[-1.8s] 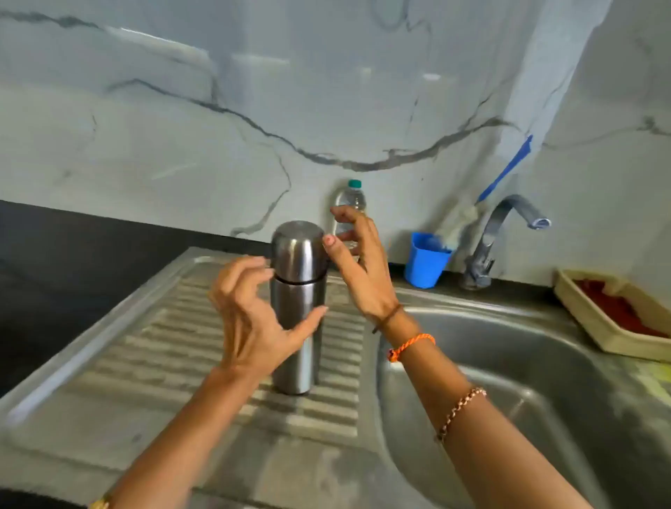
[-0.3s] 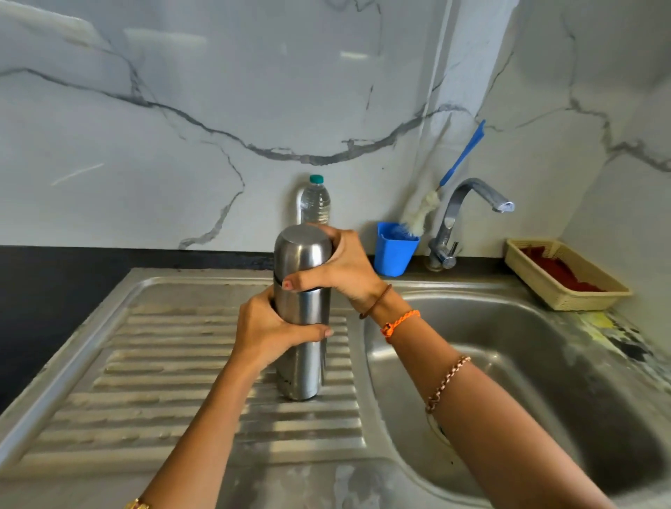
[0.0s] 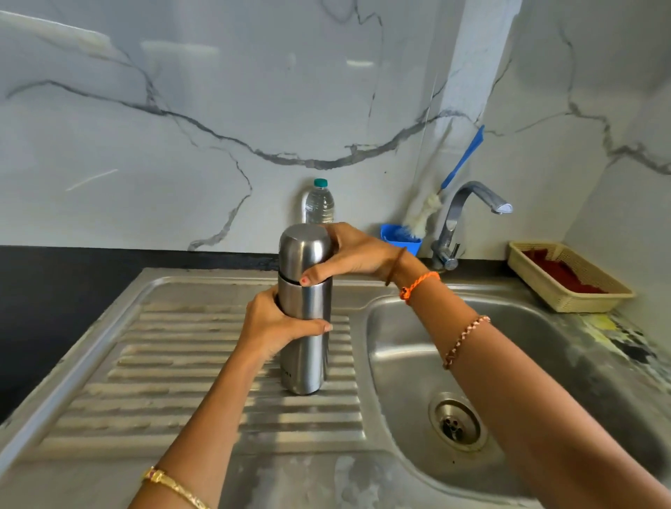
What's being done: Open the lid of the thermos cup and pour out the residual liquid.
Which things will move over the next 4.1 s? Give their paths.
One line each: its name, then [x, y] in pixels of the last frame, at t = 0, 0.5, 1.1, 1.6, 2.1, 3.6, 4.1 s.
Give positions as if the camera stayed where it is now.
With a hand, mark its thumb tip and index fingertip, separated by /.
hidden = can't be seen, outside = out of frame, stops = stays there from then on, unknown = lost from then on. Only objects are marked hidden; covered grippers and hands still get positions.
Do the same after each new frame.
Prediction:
stainless steel thermos body: [304, 334] [300, 335] [302, 340] [304, 337] [306, 347] [254, 327] [258, 336]
steel cup-shaped thermos lid: [305, 252] [299, 257] [302, 262] [302, 256] [299, 272] [310, 327] [312, 335]
left hand: [330, 329]/[307, 297] [327, 331]/[302, 301] [327, 337]/[306, 305] [331, 334]/[308, 302] [333, 344]/[310, 313] [283, 324]/[255, 298] [286, 331]/[265, 309]
right hand: [300, 288]/[288, 252] [278, 260]/[285, 250] [273, 245]/[290, 214] [299, 265]/[260, 228] [319, 290]/[272, 264] [297, 346]/[322, 312] [195, 248]/[267, 258]

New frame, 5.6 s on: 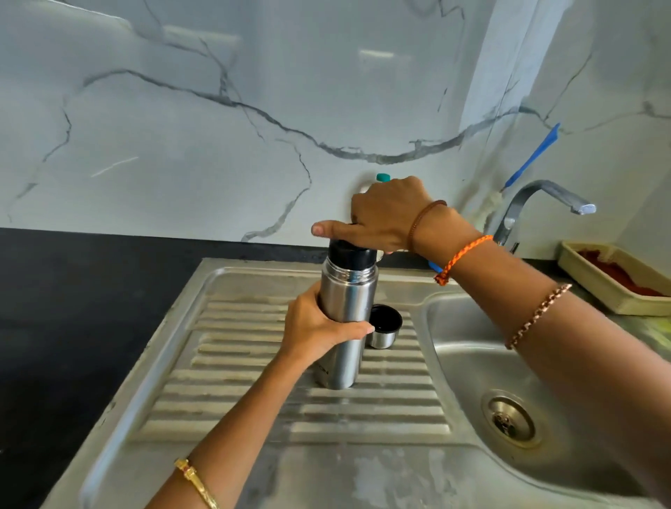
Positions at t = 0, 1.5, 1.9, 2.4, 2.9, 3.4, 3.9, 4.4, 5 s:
stainless steel thermos body: [344, 320] [336, 320] [336, 309] [285, 299] [263, 307] [263, 316] [271, 305] [435, 309] [546, 327]
black thermos stopper: [352, 252] [353, 231] [397, 226] [354, 305] [320, 322] [307, 322] stops
left hand: [375, 330]/[348, 298] [365, 336]/[338, 299] [361, 322]/[323, 289] [315, 303]/[272, 272] [293, 313]/[255, 285] [285, 351]/[253, 305] [291, 374]/[268, 326] [417, 402]/[387, 331] [540, 391]/[493, 337]
right hand: [311, 226]/[376, 235] [371, 247]/[317, 235] [384, 258]/[407, 206] [336, 326]/[347, 283] [313, 338]/[320, 304] [303, 327]/[297, 272] [241, 333]/[274, 284] [408, 327]/[440, 295] [556, 314]/[569, 301]

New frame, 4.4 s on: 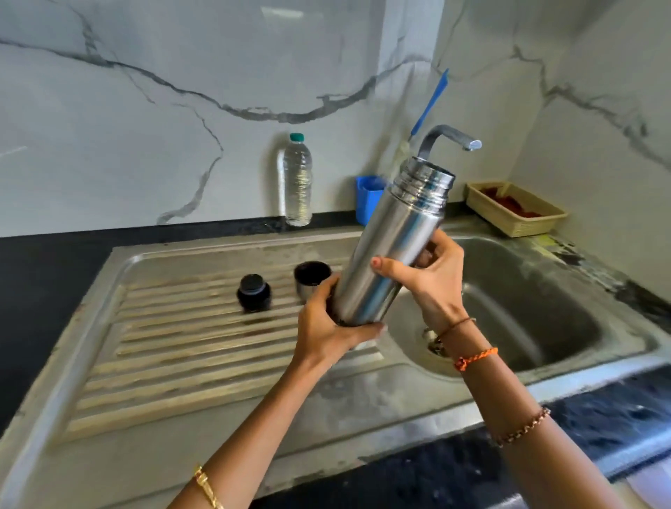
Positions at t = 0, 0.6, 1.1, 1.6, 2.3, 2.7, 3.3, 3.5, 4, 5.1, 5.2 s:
stainless steel thermos body: [390, 245] [477, 246] [459, 272] [462, 276] [463, 284] [467, 283] [477, 280] [479, 279] [484, 286] [288, 278] [265, 276]
left hand: [388, 329]/[351, 276] [482, 299]/[440, 265] [464, 308]/[421, 277] [474, 305]/[421, 277] [470, 313]/[427, 279] [474, 300]/[437, 270] [500, 280]/[463, 253] [502, 280]/[467, 250] [494, 303]/[450, 273] [312, 315]/[261, 276] [294, 312]/[242, 274]
right hand: [370, 262]/[393, 231] [485, 233]/[493, 222] [464, 259]/[460, 262] [467, 262]/[459, 265] [468, 269]/[459, 273] [473, 267]/[456, 276] [489, 268]/[473, 278] [490, 269]/[473, 281] [493, 268]/[483, 285] [269, 290]/[278, 218] [246, 288]/[257, 216]

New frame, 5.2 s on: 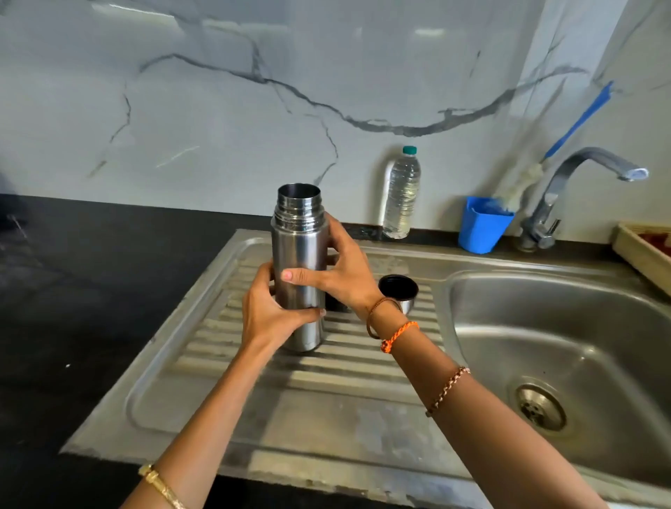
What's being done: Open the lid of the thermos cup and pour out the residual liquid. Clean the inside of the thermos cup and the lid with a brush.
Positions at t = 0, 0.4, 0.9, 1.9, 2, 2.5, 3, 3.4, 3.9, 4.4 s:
stainless steel thermos body: [300, 268] [269, 262] [300, 269] stops
blue and white bottle brush: [538, 166] [538, 166] [538, 166] [536, 148] [532, 166] [521, 158] [603, 123] [628, 191] [561, 272] [454, 284]
left hand: [324, 309]/[287, 263] [294, 299]/[262, 257] [284, 283]/[226, 238] [435, 300]/[425, 282] [435, 317]/[423, 292] [437, 331]/[423, 310] [427, 316]/[415, 295] [434, 305]/[421, 289] [482, 272]/[478, 259] [321, 256]/[245, 227]
right hand: [280, 274]/[310, 213] [245, 268]/[277, 210] [270, 251]/[300, 217] [556, 128]/[555, 120] [554, 145]/[556, 141] [543, 128]/[534, 134] [652, 106]/[640, 107] [663, 215]/[648, 209] [576, 301]/[560, 308] [471, 309]/[462, 322]

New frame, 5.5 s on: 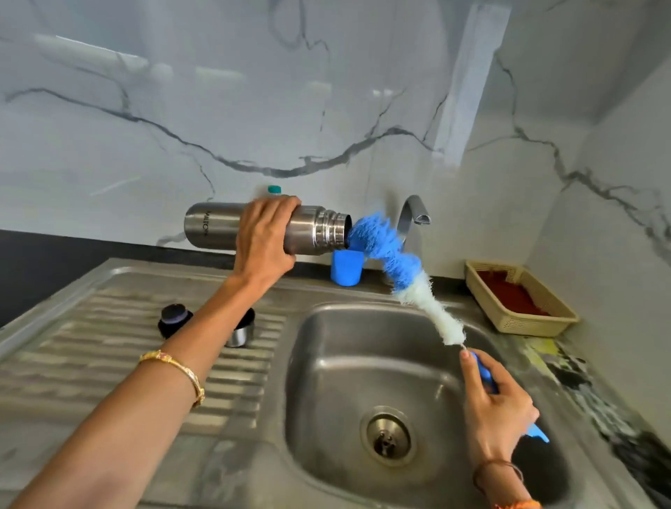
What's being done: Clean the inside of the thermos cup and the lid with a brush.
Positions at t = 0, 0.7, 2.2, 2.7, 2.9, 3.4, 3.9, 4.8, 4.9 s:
stainless steel thermos body: [267, 228] [290, 238] [300, 265] [325, 274] [340, 287] [346, 288] [360, 284] [361, 270] [349, 257]
blue and white bottle brush: [446, 325] [449, 336] [404, 323] [400, 323] [407, 339] [412, 338] [414, 352] [417, 343] [412, 317]
left hand: [289, 260]/[294, 207] [306, 270]/[324, 230] [316, 298]/[338, 261] [341, 303]/[363, 271] [348, 319]/[385, 285] [358, 304]/[390, 284] [379, 295]/[407, 287] [378, 254]/[375, 260] [364, 241]/[361, 249]
right hand: [462, 347]/[467, 349] [474, 348]/[471, 353] [430, 339]/[438, 345] [447, 350]/[439, 360] [429, 349]/[435, 369] [434, 350]/[428, 366] [433, 356]/[428, 377] [425, 348]/[424, 375] [425, 344]/[428, 343]

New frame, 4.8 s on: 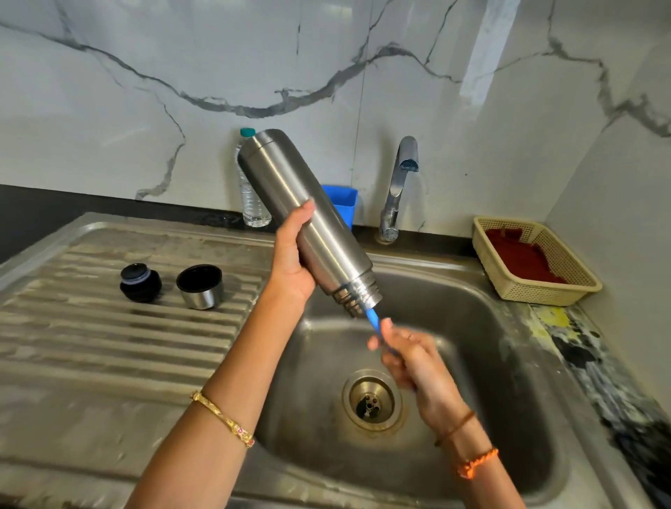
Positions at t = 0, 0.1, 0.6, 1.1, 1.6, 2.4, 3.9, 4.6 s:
stainless steel thermos body: [309, 220] [298, 203] [292, 216] [295, 214] [304, 231] [313, 229] [308, 223] [334, 240]
blue and white bottle brush: [368, 310] [371, 279] [359, 299] [356, 304] [356, 320] [374, 314] [375, 313] [383, 341]
left hand: [325, 201]/[328, 208] [312, 183]/[313, 194] [312, 198]/[300, 208] [318, 194]/[302, 204] [327, 211]/[312, 220] [331, 212]/[315, 217] [331, 208]/[309, 213] [354, 220]/[339, 224]
right hand: [376, 316]/[372, 347] [380, 311]/[388, 310] [383, 322]/[380, 331] [376, 325]/[372, 340] [375, 340]/[365, 366] [386, 346]/[385, 360] [389, 348]/[386, 355] [379, 357]/[400, 389]

